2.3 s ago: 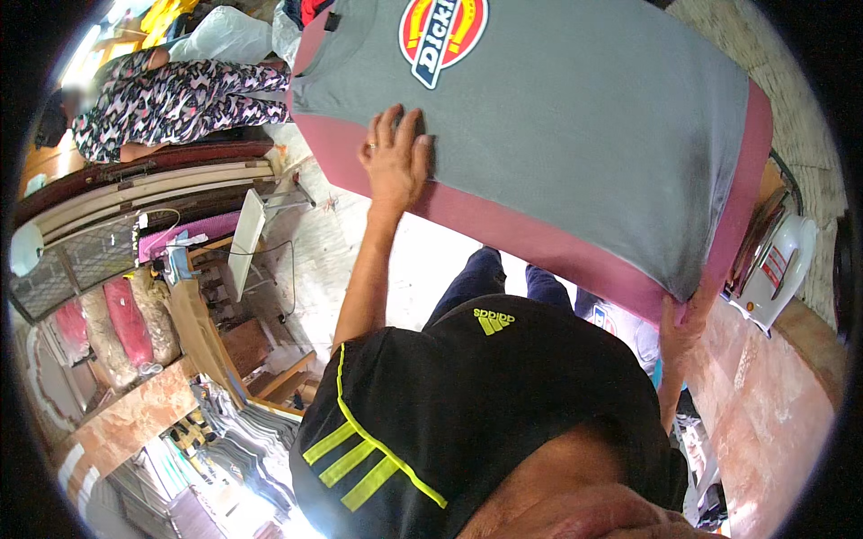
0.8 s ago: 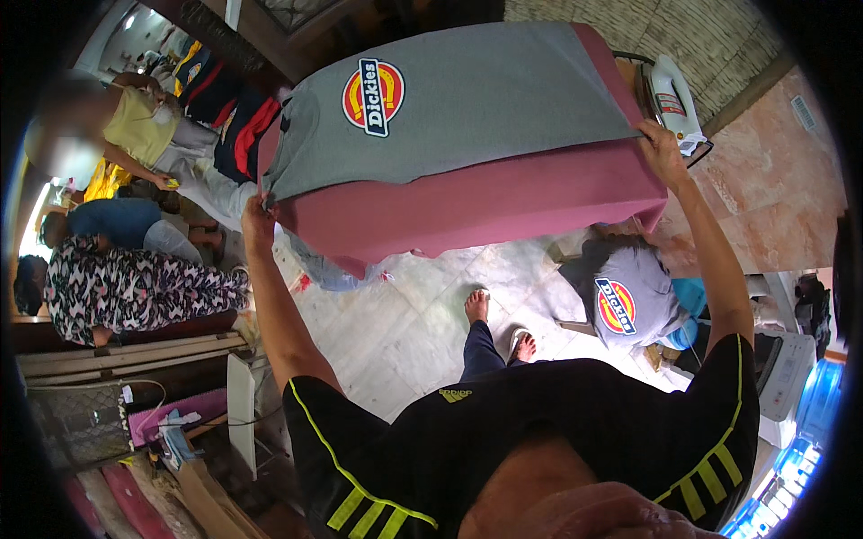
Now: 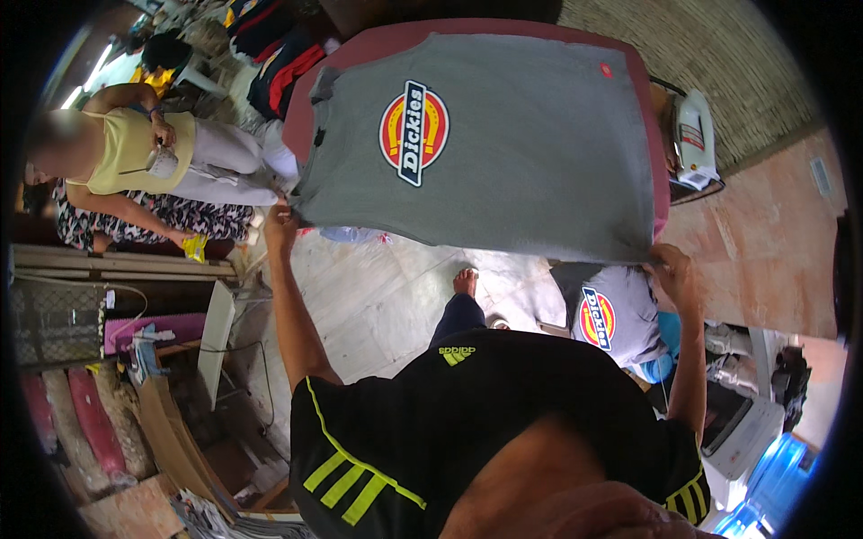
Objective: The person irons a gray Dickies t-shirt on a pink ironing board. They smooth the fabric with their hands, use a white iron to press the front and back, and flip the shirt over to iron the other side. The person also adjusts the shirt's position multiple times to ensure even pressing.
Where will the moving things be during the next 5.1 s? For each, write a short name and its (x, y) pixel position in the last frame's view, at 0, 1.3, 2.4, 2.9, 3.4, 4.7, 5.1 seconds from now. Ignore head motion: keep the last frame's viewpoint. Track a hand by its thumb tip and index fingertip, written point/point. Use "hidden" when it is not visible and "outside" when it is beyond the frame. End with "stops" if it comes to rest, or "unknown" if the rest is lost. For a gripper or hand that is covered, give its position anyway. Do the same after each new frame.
gray sleeveless Dickies shirt: (479, 141) (493, 128) (541, 140) (524, 143) (506, 140) (505, 157) (505, 151)
white clothes iron: (692, 139) (692, 139) (692, 139) (697, 160) (627, 145) (639, 121) (641, 134)
left hand: (295, 214)/(289, 211) (427, 58)/(424, 50) (627, 90)/(631, 66) (620, 94)/(617, 59) (600, 69)/(609, 55) (580, 54)/(582, 37) (574, 54)/(578, 35)
right hand: (654, 266)/(655, 249) (440, 45)/(444, 47) (646, 58)/(652, 56) (709, 132)/(708, 142) (639, 140)/(653, 128) (646, 106)/(656, 99) (650, 118)/(657, 117)

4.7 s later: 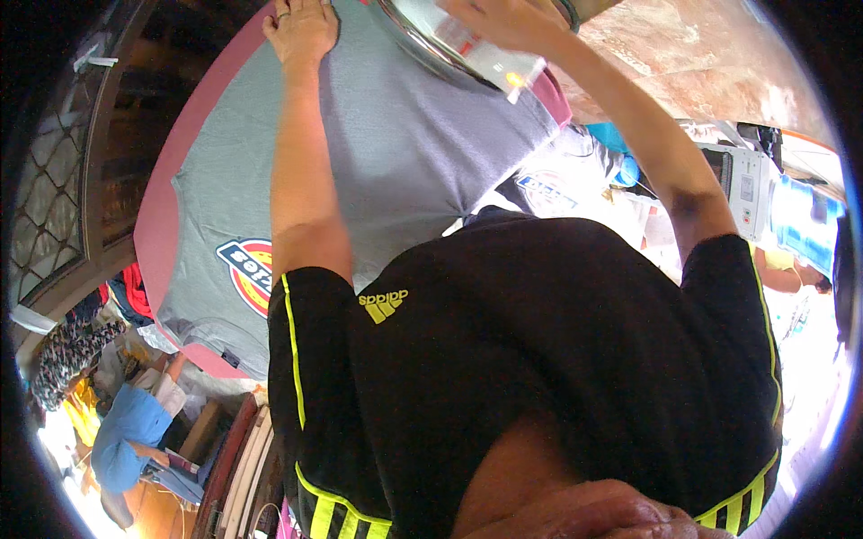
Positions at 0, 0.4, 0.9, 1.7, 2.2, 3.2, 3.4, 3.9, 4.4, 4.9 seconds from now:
gray sleeveless Dickies shirt: (357, 175) (353, 174) (340, 208) (333, 196) (325, 194) (349, 210) (342, 214) (342, 185) (318, 185) (291, 218)
white clothes iron: (458, 34) (472, 47) (392, 19) (286, 39) (213, 117) (308, 133) (262, 152) (220, 122) (178, 217) (167, 285)
left hand: (319, 6)/outside (313, 13)/outside (255, 98)/(227, 88) (190, 172)/(186, 169) (183, 173)/(178, 167) (321, 223)/(275, 250) (305, 243)/(265, 270) (175, 289)/(173, 310) (168, 295)/(167, 295) (186, 321)/(182, 326)
right hand: (454, 13)/outside (472, 24)/(474, 8) outside (272, 32)/(270, 15) (187, 126)/(192, 95) (296, 136)/(295, 110) (237, 166)/(240, 135) (200, 123)/(198, 99) (165, 226)/(159, 203) (148, 303)/(142, 278)

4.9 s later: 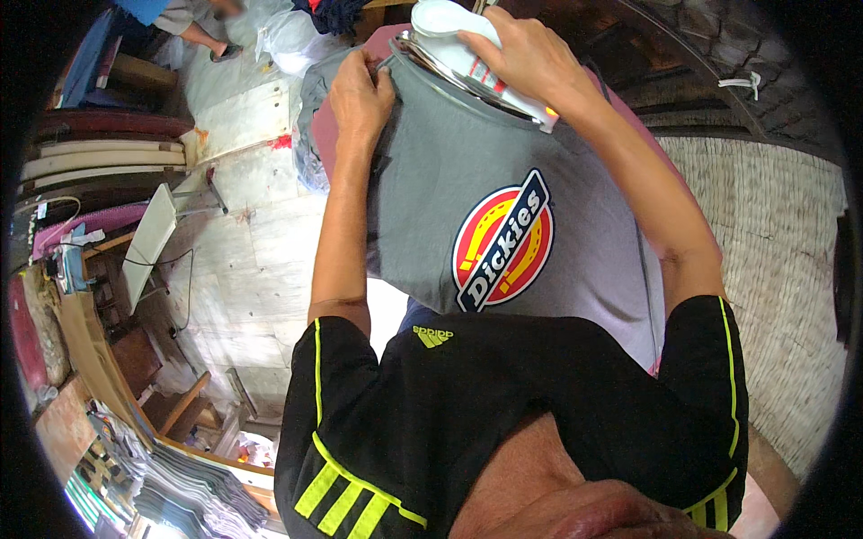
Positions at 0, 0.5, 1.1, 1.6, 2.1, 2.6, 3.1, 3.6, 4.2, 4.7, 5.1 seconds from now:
gray sleeveless Dickies shirt: (553, 243) (557, 244) (559, 250) (560, 250) (559, 252) (577, 223) (545, 254) (552, 251) (562, 237) (564, 243) (563, 255)
white clothes iron: (472, 65) (432, 66) (440, 70) (450, 71) (691, 192) (685, 261) (611, 184) (621, 176) (474, 75) (433, 57) (435, 63)
left hand: (385, 69)/(370, 58) (378, 72)/(367, 66) (377, 70)/(365, 66) (374, 71)/(362, 67) (395, 63)/(375, 50) (587, 297)/(599, 268) (481, 127)/(456, 85) (472, 114)/(458, 79) (387, 69)/(371, 63) (382, 68)/(373, 69) (372, 72)/(365, 71)
right hand: (465, 36)/(488, 25) (422, 37)/(457, 28) (432, 38)/(465, 29) (443, 46)/(472, 33) (720, 174)/(717, 165) (706, 257)/(707, 246) (620, 176)/(630, 160) (635, 172)/(645, 161) (464, 55)/(489, 41) (425, 35)/(454, 25) (422, 41)/(450, 29)

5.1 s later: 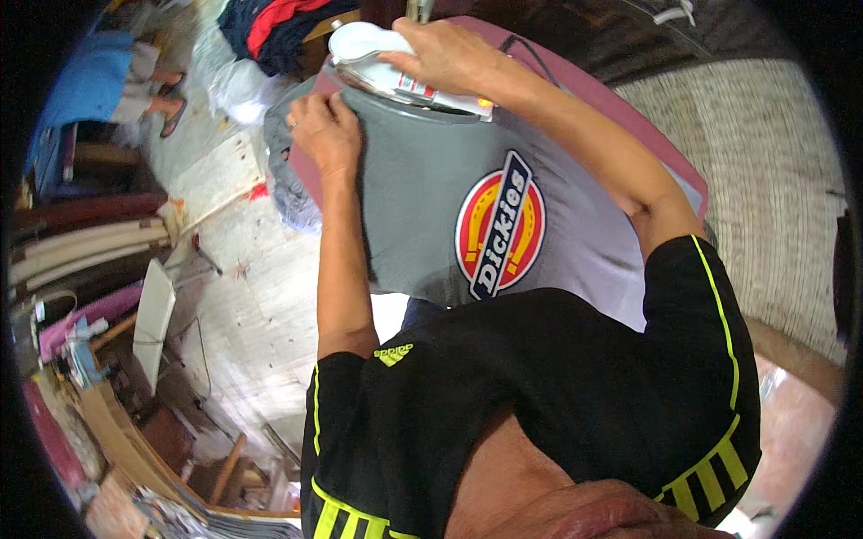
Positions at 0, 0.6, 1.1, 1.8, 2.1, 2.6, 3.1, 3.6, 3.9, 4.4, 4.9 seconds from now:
gray sleeveless Dickies shirt: (560, 229) (542, 197) (536, 239) (524, 218) (531, 221) (544, 205) (545, 225) (538, 226) (533, 202) (542, 210) (529, 213)
white clothes iron: (398, 74) (599, 129) (641, 254) (636, 222) (642, 240) (615, 313) (703, 259) (696, 299) (662, 265) (699, 294) (703, 283)
left hand: (338, 96)/(331, 97) (633, 227)/(645, 191) (587, 346)/(580, 335) (524, 257)/(511, 221) (524, 262)/(518, 221) (547, 256)/(547, 212) (556, 273)/(567, 230) (556, 272)/(566, 228) (557, 273)/(568, 231) (552, 276)/(563, 249) (486, 322)/(480, 313)
right hand: (382, 55)/(404, 39) (554, 55)/(563, 52) (621, 204)/(622, 193) (602, 150)/(607, 143) (615, 154)/(616, 146) (609, 301)/(624, 293) (708, 205)/(706, 213) (694, 275)/(698, 269) (648, 234)/(652, 231) (697, 260)/(696, 254) (711, 267)/(708, 266)

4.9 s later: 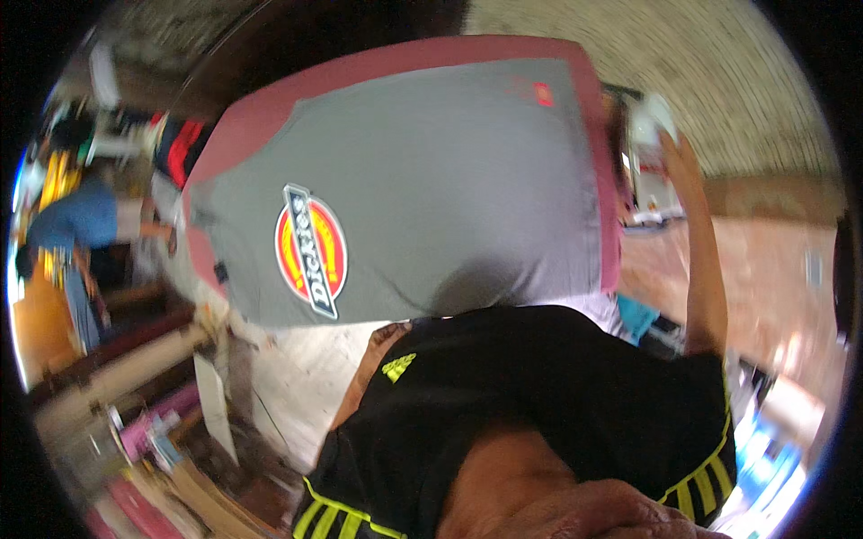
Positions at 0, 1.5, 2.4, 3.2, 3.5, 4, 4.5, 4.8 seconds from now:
gray sleeveless Dickies shirt: (405, 202) (325, 338) (382, 148) (436, 263) (424, 274) (425, 241) (424, 230) (425, 232)
white clothes iron: (647, 159) (656, 184) stops
left hand: (404, 323)/(404, 316) (133, 401)/(113, 358) (47, 178)/(61, 142) (320, 359)/(328, 352) (291, 329)/(282, 318) (282, 256)/(280, 249) (300, 181)/(286, 160) (321, 103)/(320, 89)

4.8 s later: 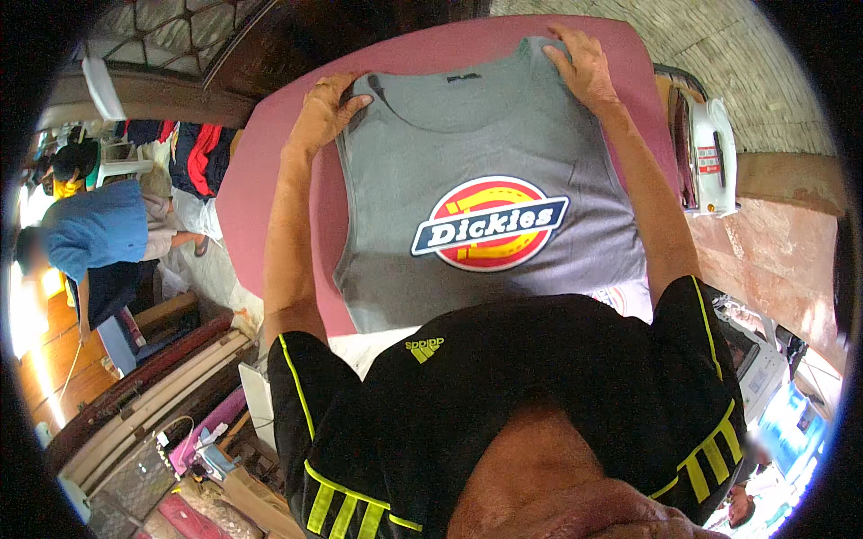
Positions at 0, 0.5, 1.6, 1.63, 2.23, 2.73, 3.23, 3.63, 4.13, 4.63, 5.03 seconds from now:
white clothes iron: (709, 158) (709, 158) (709, 158) (709, 158) (709, 158) (709, 158) (709, 158) (709, 158) (701, 160) (719, 206) (630, 261)
left hand: (367, 96)/(362, 80) (362, 76)/(348, 76) (572, 124)/(573, 81) (570, 124)/(571, 80) (505, 216)/(456, 182) (382, 218)/(343, 198) (363, 101)/(344, 75) (569, 104)/(555, 58) (571, 93)/(554, 48) (570, 89)/(555, 44) (574, 85)/(561, 42)
right hand: (546, 50)/(552, 32) (541, 44)/(552, 38) (649, 221)/(653, 215) (649, 221)/(652, 215) (573, 165)/(569, 134) (569, 161)/(567, 128) (574, 178)/(572, 144) (571, 180)/(570, 145) (715, 162)/(732, 145) (733, 178)/(734, 171) (645, 266)/(665, 240)

